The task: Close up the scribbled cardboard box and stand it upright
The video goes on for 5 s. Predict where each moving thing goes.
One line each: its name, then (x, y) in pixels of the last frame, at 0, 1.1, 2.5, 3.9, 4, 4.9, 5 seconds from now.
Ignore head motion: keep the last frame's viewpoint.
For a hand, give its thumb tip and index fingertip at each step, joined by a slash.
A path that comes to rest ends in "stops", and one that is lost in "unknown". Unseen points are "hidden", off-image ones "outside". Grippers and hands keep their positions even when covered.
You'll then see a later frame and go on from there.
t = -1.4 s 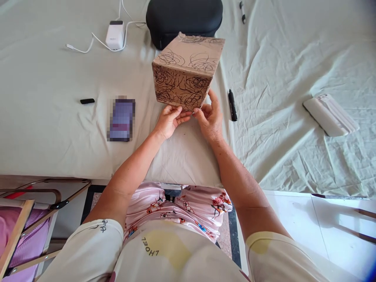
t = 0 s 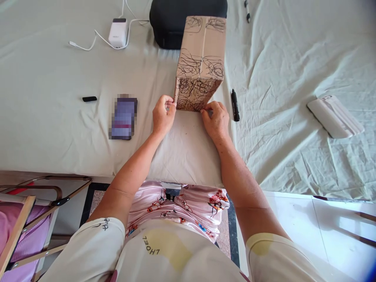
scribbled cardboard box: (200, 64) (202, 65) (188, 68) (194, 58) (193, 60) (186, 76) (186, 76)
left hand: (176, 101)/(172, 102) (167, 94)/(161, 92) unknown
right hand: (203, 112)/(204, 111) (225, 97)/(223, 94) (202, 107)/(209, 105) (209, 105)/(211, 105) (209, 107)/(210, 106) (203, 106)/(205, 104) (199, 108)/(201, 105)

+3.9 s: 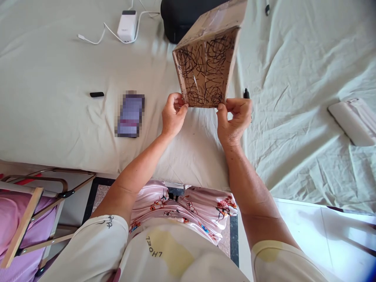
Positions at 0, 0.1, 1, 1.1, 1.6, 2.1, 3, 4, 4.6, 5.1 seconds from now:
scribbled cardboard box: (209, 53) (207, 55) (198, 73) (198, 73) (195, 71) (215, 79) (203, 74) (214, 85) (190, 72) (201, 70)
left hand: (188, 102)/(181, 99) (188, 103)/(182, 98) (178, 93)/(163, 75) (185, 96)/(172, 75) (200, 105)/(195, 95) (196, 100)/(192, 98) (174, 94)/(166, 80) (177, 94)/(169, 77) (209, 119)/(202, 87) (195, 111)/(197, 93)
right hand: (222, 105)/(222, 105) (221, 107)/(221, 106) (215, 106)/(216, 103) (210, 108)/(212, 105) (197, 119)/(193, 117) (200, 115)/(202, 96) (216, 103)/(224, 101) (247, 104)/(269, 78) (205, 128)/(215, 100) (247, 104)/(244, 87)

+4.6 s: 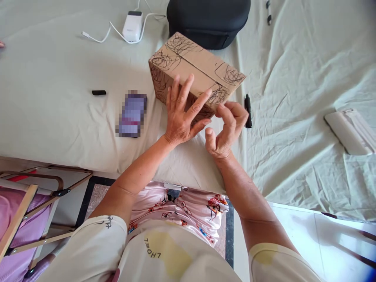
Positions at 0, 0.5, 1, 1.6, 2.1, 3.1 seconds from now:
scribbled cardboard box: (195, 75) (206, 74) (202, 64) (204, 74) stops
left hand: (212, 123)/(206, 91) (198, 113)/(200, 96) (177, 97)/(179, 82) (176, 108)/(174, 90) (178, 102)/(174, 89) (173, 109)/(174, 95)
right hand: (208, 132)/(219, 104) (249, 110)/(247, 93) (218, 108)/(221, 94) (212, 110)/(217, 99) stops

